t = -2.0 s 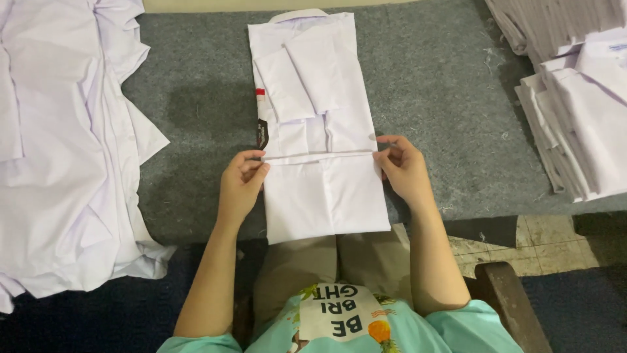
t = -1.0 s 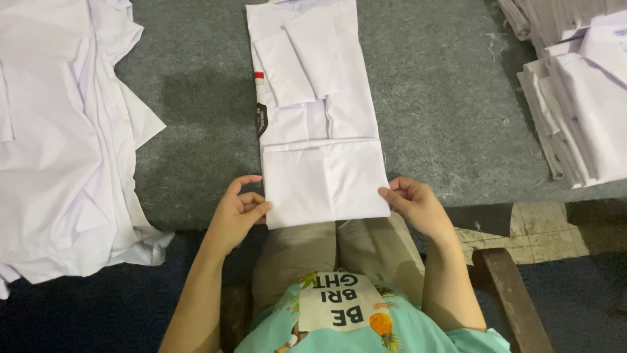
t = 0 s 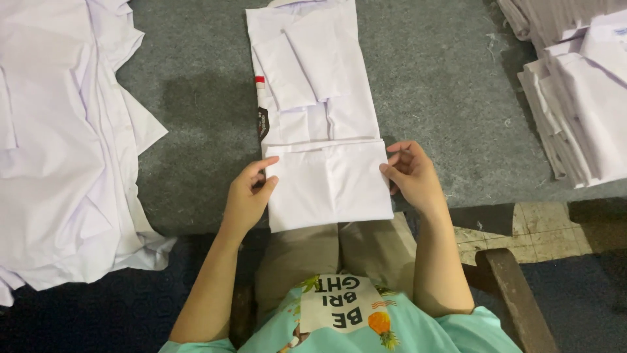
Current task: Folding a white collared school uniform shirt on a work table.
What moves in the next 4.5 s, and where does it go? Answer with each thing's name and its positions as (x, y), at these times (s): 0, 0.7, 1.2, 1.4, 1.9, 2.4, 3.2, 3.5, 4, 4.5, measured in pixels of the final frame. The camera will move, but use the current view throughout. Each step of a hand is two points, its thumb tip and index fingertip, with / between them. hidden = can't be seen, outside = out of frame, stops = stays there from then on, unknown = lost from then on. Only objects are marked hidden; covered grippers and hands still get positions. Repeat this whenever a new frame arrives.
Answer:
left hand: (273, 179)/(275, 159) (272, 222)/(263, 182) (275, 223)/(263, 184) (276, 232)/(262, 188) (274, 226)/(263, 190) (332, 203)/(329, 168) (310, 180)/(294, 154) (281, 163)/(275, 149) (267, 160)/(261, 156) (268, 166)/(263, 149)
right hand: (381, 168)/(388, 152) (396, 213)/(397, 191) (396, 210)/(400, 187) (391, 218)/(395, 191) (395, 210)/(399, 187) (334, 198)/(331, 168) (356, 177)/(361, 154) (368, 169)/(374, 146) (382, 161)/(388, 147) (380, 151)/(386, 153)

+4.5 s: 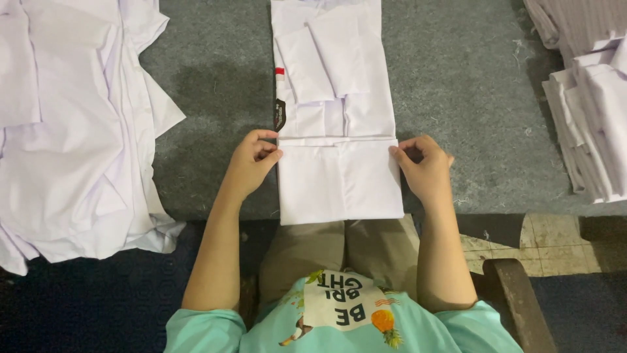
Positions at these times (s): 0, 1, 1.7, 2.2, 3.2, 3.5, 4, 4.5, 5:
white collared school uniform shirt: (334, 110) (335, 110) (335, 110) (335, 109) (337, 116) (337, 118) (339, 138) (340, 136) (335, 54)
left hand: (281, 156)/(277, 139) (284, 153)/(269, 131) (346, 187)/(336, 151) (341, 188)/(333, 151) (293, 222)/(307, 211) (289, 218)/(304, 193) (284, 215)/(305, 197) (283, 181)/(291, 170) (275, 40)/(277, 62)
right hand: (395, 149)/(400, 152) (396, 149)/(405, 139) (348, 185)/(345, 157) (336, 188)/(336, 157) (400, 215)/(382, 204) (392, 216)/(387, 187) (388, 215)/(383, 191) (400, 179)/(395, 165) (397, 50)/(391, 61)

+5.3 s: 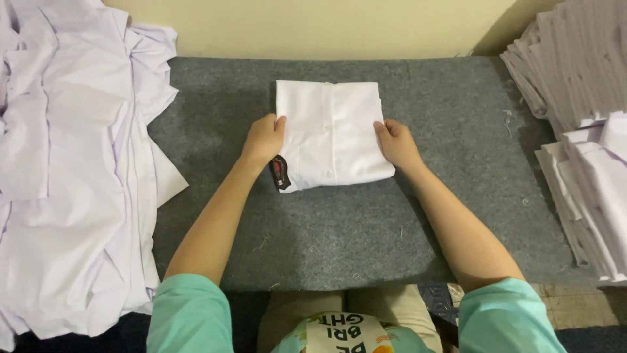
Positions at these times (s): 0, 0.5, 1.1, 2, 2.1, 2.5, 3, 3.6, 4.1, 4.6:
left hand: (283, 118)/(279, 128) (338, 92)/(333, 83) (335, 77)/(330, 76) (342, 86)/(325, 82) (350, 96)/(331, 88) (357, 108)/(336, 90) (366, 112)/(342, 87) (283, 135)/(264, 124) (281, 178)/(276, 173) (281, 175)/(279, 180)
right hand: (378, 126)/(375, 135) (379, 125)/(374, 133) (376, 121)/(375, 131) (385, 126)/(388, 136) (390, 131)/(391, 148) (385, 170)/(384, 177) (386, 171)/(391, 179) (390, 172)/(387, 172) (388, 178)/(388, 176) (387, 176)/(389, 183)

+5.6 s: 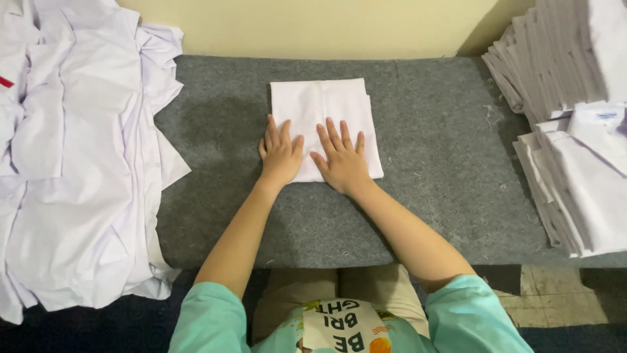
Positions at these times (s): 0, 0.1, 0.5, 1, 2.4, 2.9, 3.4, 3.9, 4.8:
white collared school uniform shirt: (323, 130) (323, 129) (323, 127) (269, 83) (344, 145) stops
left hand: (300, 137)/(287, 122) (288, 131)/(271, 120) (295, 119)/(284, 131) (318, 68)/(295, 80) (297, 190)/(292, 194) (288, 145)/(290, 146) (294, 111)/(292, 116) (296, 105)/(290, 98) (295, 96)/(289, 89)
right hand: (312, 153)/(319, 128) (312, 153)/(319, 128) (324, 140)/(327, 119) (388, 105)/(379, 109) (399, 178)/(403, 181) (406, 150)/(399, 148) (391, 111)/(390, 112) (387, 104)/(388, 108) (380, 93)/(377, 99)

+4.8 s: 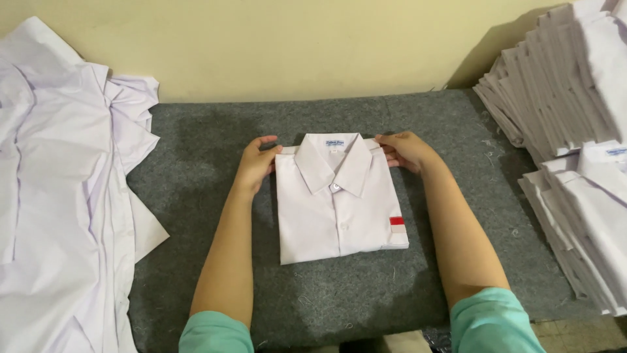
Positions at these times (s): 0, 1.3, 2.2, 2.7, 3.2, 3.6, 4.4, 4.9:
left hand: (282, 147)/(275, 138) (279, 166)/(273, 149) (280, 169)/(277, 152) (278, 149)/(271, 139) (279, 148)/(267, 140) (280, 148)/(265, 135) (375, 186)/(368, 164) (394, 202)/(379, 177)
right hand: (373, 138)/(370, 144) (384, 156)/(383, 158) (380, 150)/(381, 149) (376, 137)/(380, 132) (378, 139)/(388, 130) (377, 139)/(379, 132) (409, 218)/(411, 228) (398, 239)/(404, 243)

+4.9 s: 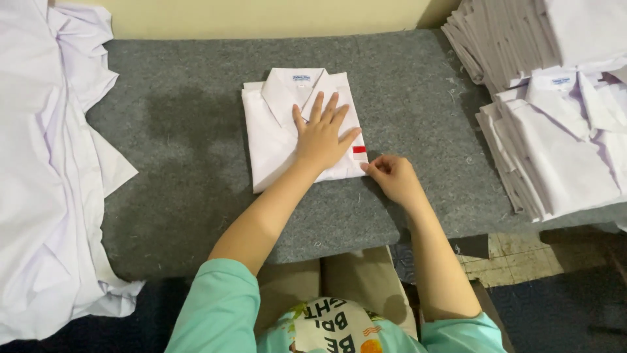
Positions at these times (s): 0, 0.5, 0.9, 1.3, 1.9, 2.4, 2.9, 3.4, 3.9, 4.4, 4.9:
left hand: (359, 130)/(346, 109) (253, 108)/(234, 99) (262, 100)/(251, 102) (247, 89)/(242, 90) (250, 99)/(239, 106) (259, 124)/(252, 133) (261, 142)/(257, 150) (257, 184)/(249, 184) (259, 185)/(253, 180) (257, 183)/(250, 175) (258, 188)/(246, 174)
right hand: (364, 167)/(369, 172) (360, 137)/(365, 136) (349, 90)/(350, 92) (346, 86)/(350, 84) (350, 89)/(354, 87) (349, 103)/(353, 101) (347, 118)/(353, 123) (368, 150)/(373, 157) (367, 167)/(367, 165) (367, 169)/(366, 168) (365, 170)/(366, 171)

